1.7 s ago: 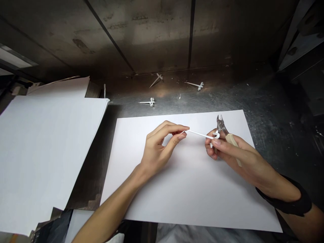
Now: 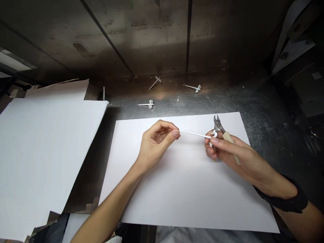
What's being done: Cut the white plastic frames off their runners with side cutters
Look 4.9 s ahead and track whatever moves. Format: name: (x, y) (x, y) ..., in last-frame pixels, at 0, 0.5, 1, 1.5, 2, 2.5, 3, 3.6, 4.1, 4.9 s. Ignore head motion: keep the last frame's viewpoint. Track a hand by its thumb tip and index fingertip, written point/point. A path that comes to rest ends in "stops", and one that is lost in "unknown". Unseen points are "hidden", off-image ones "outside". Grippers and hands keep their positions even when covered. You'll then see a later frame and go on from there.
side cutters with cream handles: (224, 134) (223, 134) (228, 132) (261, 104) (240, 115) (206, 135) stops
white plastic runner with long stem: (204, 136) (205, 136) (209, 133) (240, 102) (187, 91) stops
white plastic runner with long stem: (147, 105) (147, 105) (147, 105) (147, 105) (147, 105) (146, 103) (167, 87) (179, 72) stops
white plastic runner with long stem: (155, 82) (155, 82) (155, 82) (155, 82) (155, 82) (155, 82) (155, 82) (150, 74) (171, 83) (165, 79)
left hand: (180, 133)/(176, 133) (186, 137)/(179, 138) (180, 130)/(178, 130) (182, 134)/(181, 135) (177, 133)/(180, 133) (149, 107)/(147, 102) (165, 92)/(162, 89) (164, 73)/(159, 68) (179, 81)/(174, 76) (173, 79)/(169, 78)
right hand: (210, 138)/(208, 144) (209, 138)/(205, 142) (211, 134)/(211, 139) (243, 106)/(241, 110) (226, 117)/(221, 109) (209, 139)/(206, 136) stops

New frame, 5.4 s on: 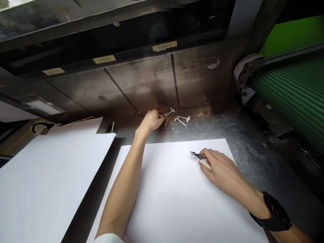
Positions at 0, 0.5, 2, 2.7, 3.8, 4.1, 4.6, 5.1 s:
white plastic runner with long stem: (165, 115) hidden (171, 114) (173, 114) hidden hidden hidden hidden

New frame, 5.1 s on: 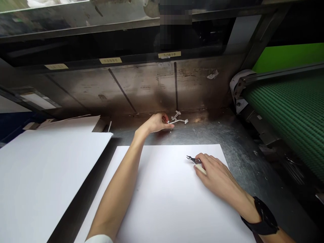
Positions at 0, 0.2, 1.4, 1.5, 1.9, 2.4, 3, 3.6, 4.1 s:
left hand: (174, 127)/(167, 122) (172, 121)/(166, 119) (174, 118)/(171, 113) (173, 118)/(171, 113) (174, 119)/(172, 113) (175, 118)/(171, 114) (176, 119)/(172, 115) (176, 121)/(171, 116) (175, 120)/(171, 119)

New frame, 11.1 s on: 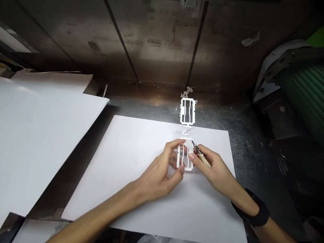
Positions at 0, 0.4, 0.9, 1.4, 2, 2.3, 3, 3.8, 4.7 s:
side cutters with cream handles: (200, 154) (206, 151) (193, 167) (221, 140) (223, 141) (221, 141) (222, 139) (221, 140) (219, 147)
pair of white plastic frames on a runner: (186, 133) (166, 123) (148, 118) (156, 123) (162, 125) (172, 133) (172, 133) (163, 130) (164, 131)
left hand: (187, 163)/(184, 141) (174, 140)/(181, 137) (137, 124)/(164, 133) (149, 128)/(176, 141) (156, 129)/(180, 143) (160, 134)/(187, 156) (163, 137)/(185, 157) (158, 130)/(176, 139) (164, 134)/(172, 139)
right hand: (189, 154)/(194, 163) (193, 152)/(189, 148) (185, 166)/(181, 174) (209, 138)/(207, 149) (210, 140)/(208, 148) (208, 141)/(206, 150) (209, 140)/(204, 148) (207, 144)/(201, 143) (198, 149)/(199, 152)

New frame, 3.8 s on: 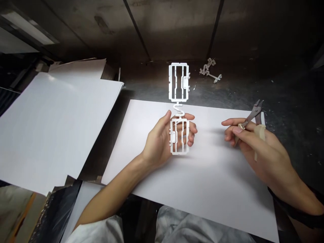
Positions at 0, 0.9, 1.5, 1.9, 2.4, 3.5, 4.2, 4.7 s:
side cutters with cream handles: (254, 122) (251, 130) (225, 139) (220, 143) (219, 144) (224, 149) (223, 152) (223, 157)
pair of white plastic frames on a runner: (179, 110) (180, 110) (200, 115) (206, 123) (201, 121) (210, 131) (212, 135) (212, 138)
left hand: (173, 110)/(194, 120) (180, 114)/(189, 120) (201, 133)/(201, 132) (202, 137)/(200, 129) (200, 135)/(195, 123) (204, 149)/(211, 127) (204, 154)/(216, 131) (199, 156)/(215, 135)
right hand: (233, 126)/(224, 125) (221, 131)/(221, 136) (216, 142)/(223, 146) (214, 145)/(221, 151) (213, 147)/(224, 154) (212, 152)/(220, 159) (209, 157)/(227, 169) (209, 162)/(222, 172)

